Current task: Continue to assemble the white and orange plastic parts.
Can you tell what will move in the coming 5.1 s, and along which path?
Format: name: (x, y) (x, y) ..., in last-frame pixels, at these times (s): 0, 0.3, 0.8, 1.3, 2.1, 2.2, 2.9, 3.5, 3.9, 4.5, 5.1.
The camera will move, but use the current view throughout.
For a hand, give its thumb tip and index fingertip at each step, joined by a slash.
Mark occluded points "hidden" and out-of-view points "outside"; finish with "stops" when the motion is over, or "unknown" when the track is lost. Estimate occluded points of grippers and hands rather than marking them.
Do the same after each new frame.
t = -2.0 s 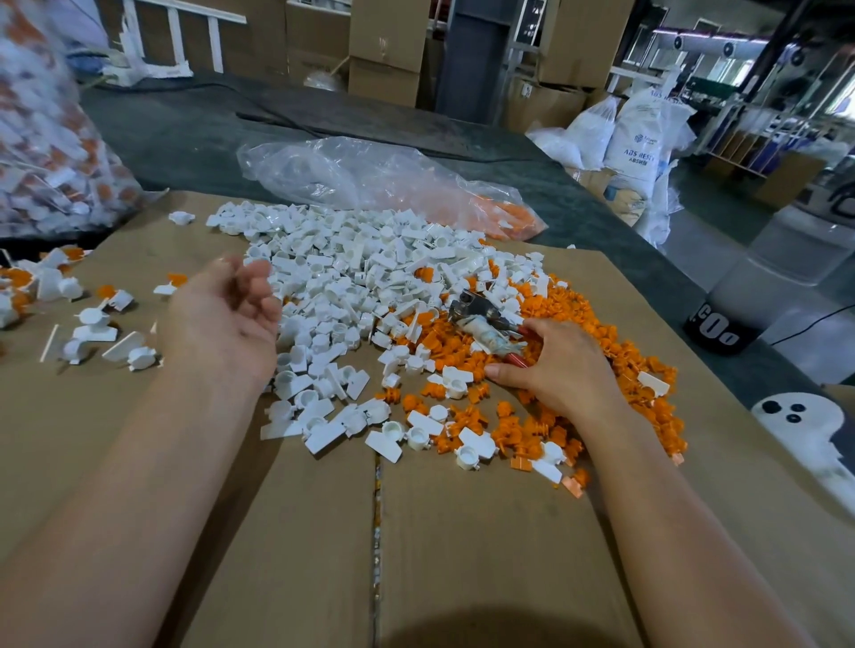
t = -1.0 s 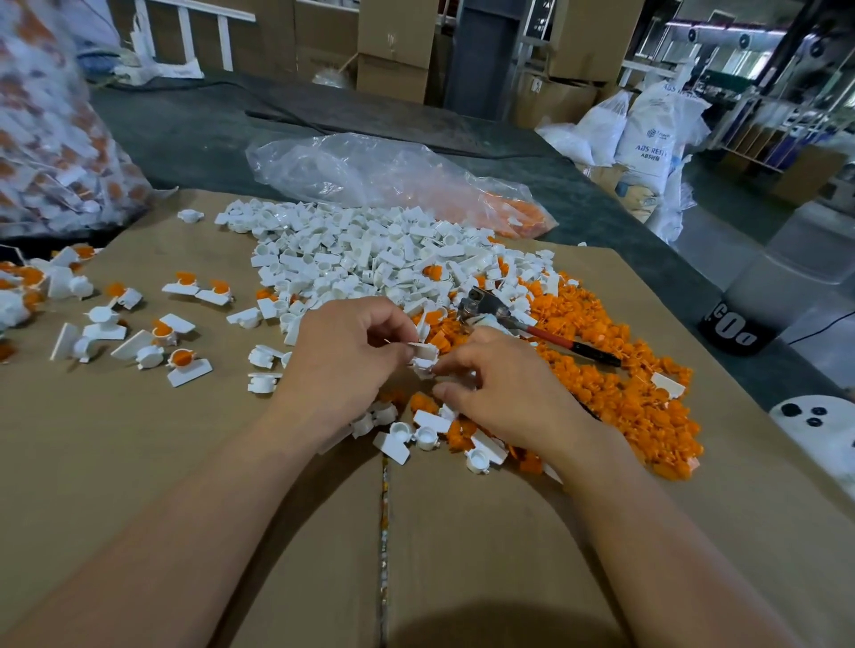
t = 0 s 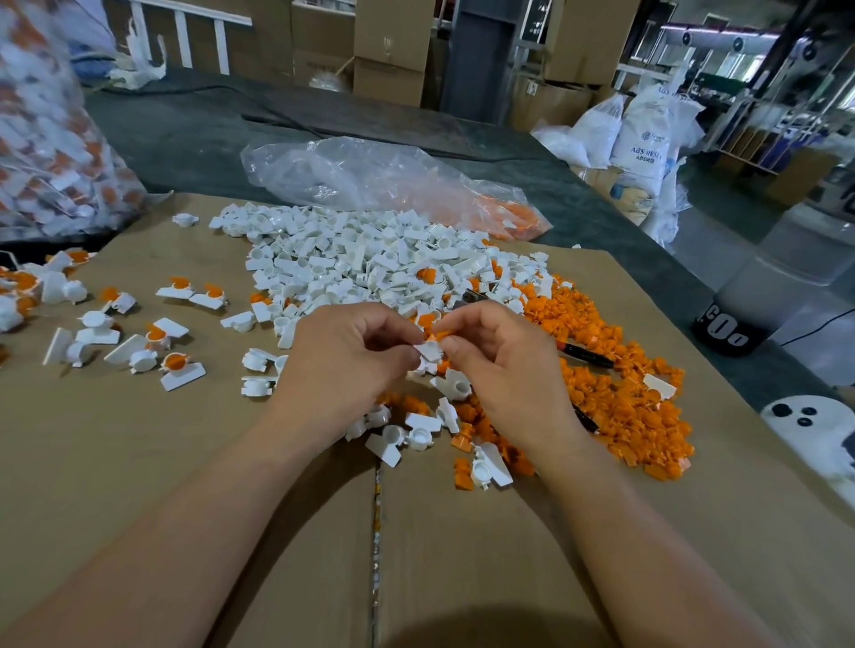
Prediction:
white plastic part: (427, 351) (428, 353) (406, 332) (408, 332) (412, 331) (414, 332) (411, 340) (408, 334) (411, 337) stops
orange plastic cap: (440, 335) (433, 338) (423, 337) (432, 348) (427, 338) (428, 340) (427, 348) (422, 343) (427, 346) (432, 346) (431, 354)
left hand: (416, 347)/(430, 340) (426, 349)/(429, 335) (412, 339)/(413, 316) (428, 347)/(437, 331) (418, 335)/(426, 326) (423, 344)/(433, 328) (427, 362)/(424, 347) (418, 352)/(414, 335) (425, 357)/(417, 342) (431, 357)/(424, 344) (427, 366)/(423, 358)
right hand: (437, 337)/(430, 325) (430, 336)/(433, 327) (420, 341)/(419, 342) (427, 351)/(431, 364) (418, 349)/(417, 319) (418, 353)/(419, 322) (414, 362)/(417, 325) (424, 364)/(416, 316) (419, 366)/(412, 324) (423, 365)/(423, 335) (426, 366)/(422, 319)

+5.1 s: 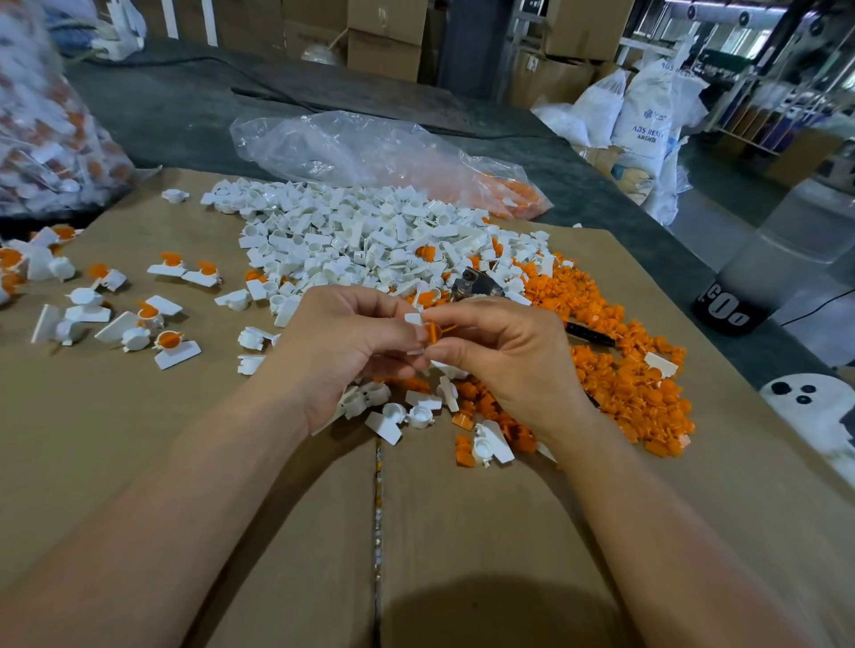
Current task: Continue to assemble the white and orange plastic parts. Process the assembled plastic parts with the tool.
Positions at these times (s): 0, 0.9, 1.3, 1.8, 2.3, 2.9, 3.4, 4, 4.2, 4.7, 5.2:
pliers with taped red and black handles: (482, 287) (482, 287) (482, 287) (506, 312) (501, 266) (453, 308) (453, 315) (440, 313) (462, 296) (517, 304) (513, 312)
white plastic part: (414, 319) (413, 324) (408, 309) (404, 306) (381, 279) (369, 269) (366, 271) (360, 272) (360, 267) (250, 238) (108, 303)
orange plastic cap: (432, 331) (432, 336) (426, 317) (424, 314) (400, 281) (387, 267) (383, 271) (376, 269) (379, 264) (252, 225) (113, 298)
left hand: (427, 344)/(424, 335) (425, 345)/(422, 341) (419, 329)/(413, 324) (421, 325)/(414, 316) (403, 285)/(385, 284) (388, 278)/(378, 276) (387, 282)/(378, 280) (380, 282)/(370, 279) (379, 269)/(371, 276) (271, 242)/(281, 243) (219, 231)/(222, 229)
right hand: (427, 344)/(423, 295) (427, 346)/(424, 296) (498, 304)/(524, 260) (500, 343)/(535, 294) (503, 302)/(507, 268) (454, 340)/(456, 299) (451, 347)/(443, 317) (434, 347)/(438, 328) (455, 327)/(463, 270) (505, 330)/(544, 287) (499, 339)/(541, 292)

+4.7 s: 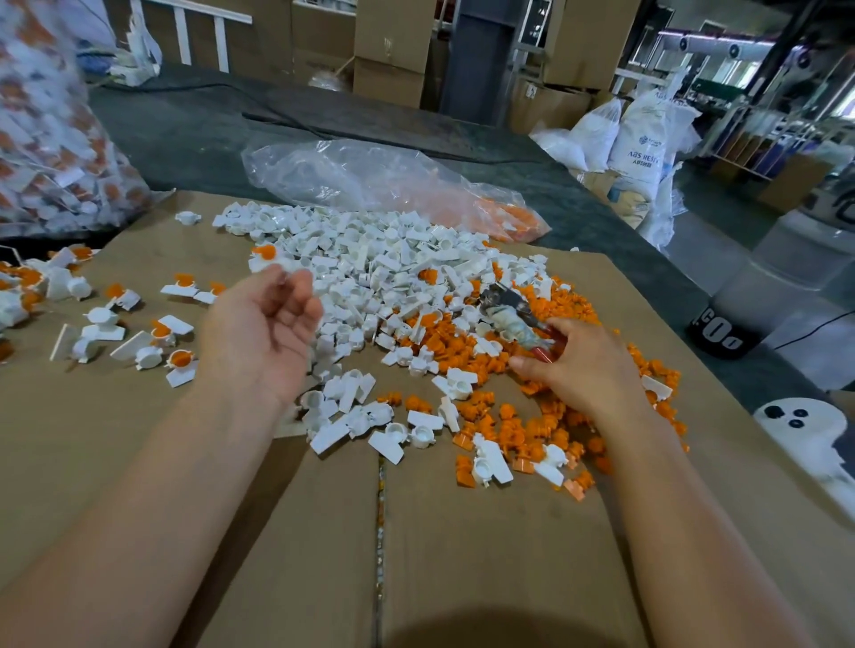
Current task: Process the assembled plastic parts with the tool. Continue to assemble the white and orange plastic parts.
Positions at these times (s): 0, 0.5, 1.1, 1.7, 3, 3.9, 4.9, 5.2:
pliers with taped red and black handles: (516, 327) (512, 335) (509, 334) (494, 311) stops
white plastic part: (263, 263) (131, 325) stops
orange plastic cap: (266, 251) (130, 318) hidden hidden hidden hidden hidden hidden
white plastic part: hidden hidden (398, 357) hidden (420, 335) (422, 334) (430, 326) (419, 326)
orange plastic cap: hidden hidden hidden hidden (474, 328) (445, 333) (443, 330) (437, 334)
left hand: (282, 266)/(292, 267) (232, 255)/(236, 254) (413, 354)/(414, 326) (391, 343)/(404, 333) (437, 367)/(444, 317) (446, 354)/(448, 310) (443, 329)/(446, 310) (435, 343)/(437, 322)
right hand: (505, 352)/(543, 310) (498, 361)/(539, 315) (494, 349)/(534, 312) (511, 320)/(520, 299) (460, 344)/(459, 322) (441, 336)/(439, 328) (436, 332)/(435, 344) (431, 342)/(430, 306)

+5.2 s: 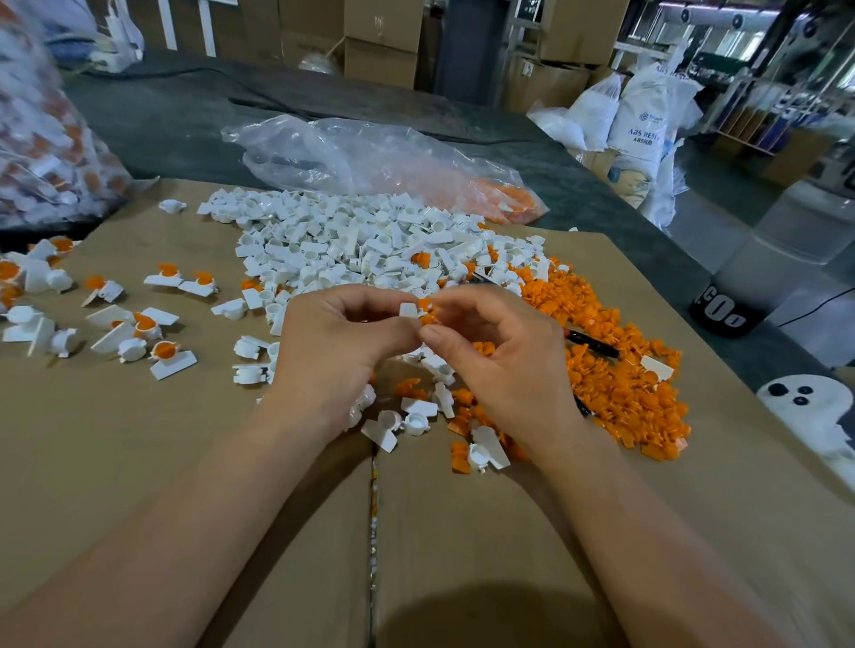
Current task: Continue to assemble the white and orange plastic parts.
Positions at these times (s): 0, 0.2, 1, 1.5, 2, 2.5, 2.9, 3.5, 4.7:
white plastic part: (409, 310) (408, 317) (409, 329) (409, 323) (407, 320) (408, 325) stops
orange plastic cap: (427, 318) (429, 331) (428, 342) (428, 335) (424, 332) (427, 337) stops
left hand: (427, 327)/(427, 305) (423, 338)/(428, 317) (425, 356)/(420, 347) (424, 349)/(418, 341) (421, 344)/(416, 337) (422, 353)/(416, 343) (430, 355)/(420, 347) (427, 346)/(419, 343) (425, 344)/(416, 337)
right hand: (421, 326)/(419, 289) (415, 343)/(411, 290) (419, 356)/(414, 301) (422, 356)/(420, 305) (420, 358)/(415, 315) (420, 349)/(415, 301) (421, 351)/(416, 308) (425, 354)/(425, 299) (434, 343)/(435, 298)

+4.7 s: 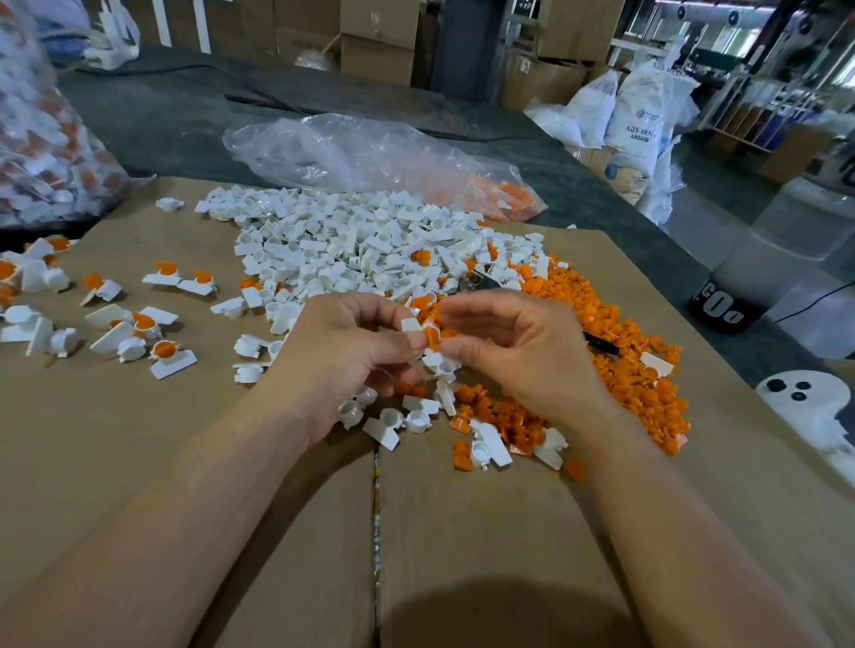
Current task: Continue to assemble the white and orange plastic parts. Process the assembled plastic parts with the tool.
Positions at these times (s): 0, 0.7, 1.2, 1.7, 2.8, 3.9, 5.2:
pliers with taped red and black handles: (484, 283) (498, 318) (537, 267) (506, 283) (459, 320) (446, 325) (511, 319)
white plastic part: (412, 325) (409, 322) (403, 316) (386, 304) (371, 276) (361, 281) (157, 292)
orange plastic cap: (432, 337) (427, 332) (419, 328) (404, 309) (390, 276) (379, 280) (170, 286)
left hand: (427, 342)/(418, 335) (423, 340)/(414, 330) (416, 333)/(410, 332) (406, 321)/(390, 320) (388, 284)/(383, 281) (381, 288)/(374, 289) (305, 266)/(310, 264)
right hand: (435, 341)/(437, 296) (497, 356)/(533, 301) (552, 307)/(552, 260) (495, 308)/(513, 276) (451, 344)/(460, 327) (444, 349)/(456, 347) (496, 340)/(535, 301)

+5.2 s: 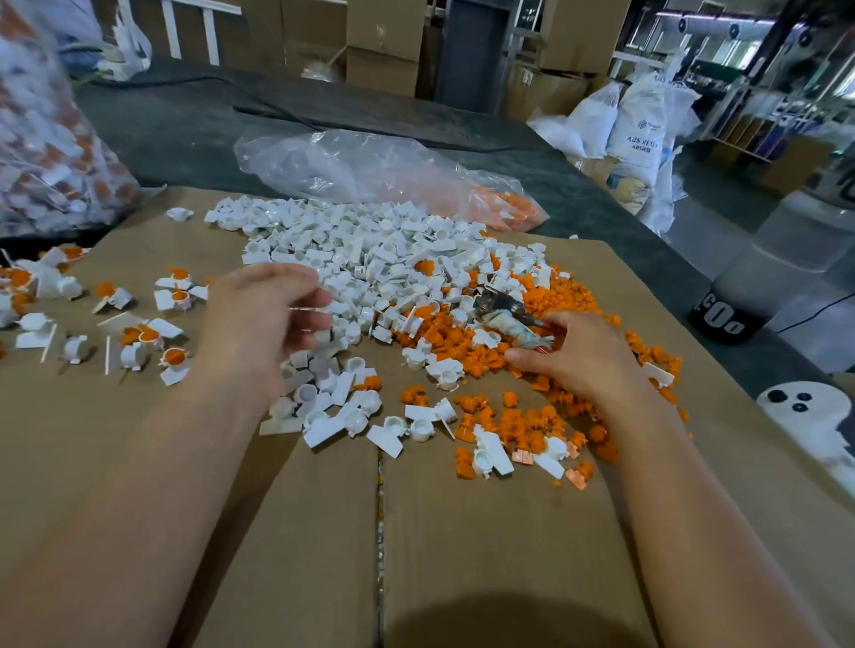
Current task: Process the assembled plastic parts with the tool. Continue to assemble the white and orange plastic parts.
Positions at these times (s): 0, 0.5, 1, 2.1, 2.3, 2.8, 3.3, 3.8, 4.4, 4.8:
white plastic part: hidden (365, 368) (366, 311) (405, 327) (402, 326) (416, 321) (419, 320) (426, 327) (417, 316) (419, 320)
orange plastic cap: hidden hidden hidden (432, 332) (421, 337) (437, 321) (447, 314) (442, 324) (434, 325) (436, 331)
left hand: (311, 276)/(317, 274) (365, 358)/(373, 351) (373, 306)/(385, 293) (408, 335)/(406, 317) (415, 346)/(425, 306) (411, 327)/(430, 302) (418, 332)/(425, 308) (431, 341)/(441, 311) (423, 331)/(434, 312) (428, 345)/(426, 330)
right hand: (498, 349)/(536, 310) (490, 348)/(530, 306) (461, 322)/(462, 304) (438, 321)/(421, 312) (431, 330)/(421, 316) (440, 316)/(438, 327) (448, 310)/(445, 321) (438, 325)/(443, 346) (427, 334)/(425, 295) (430, 343)/(434, 290)

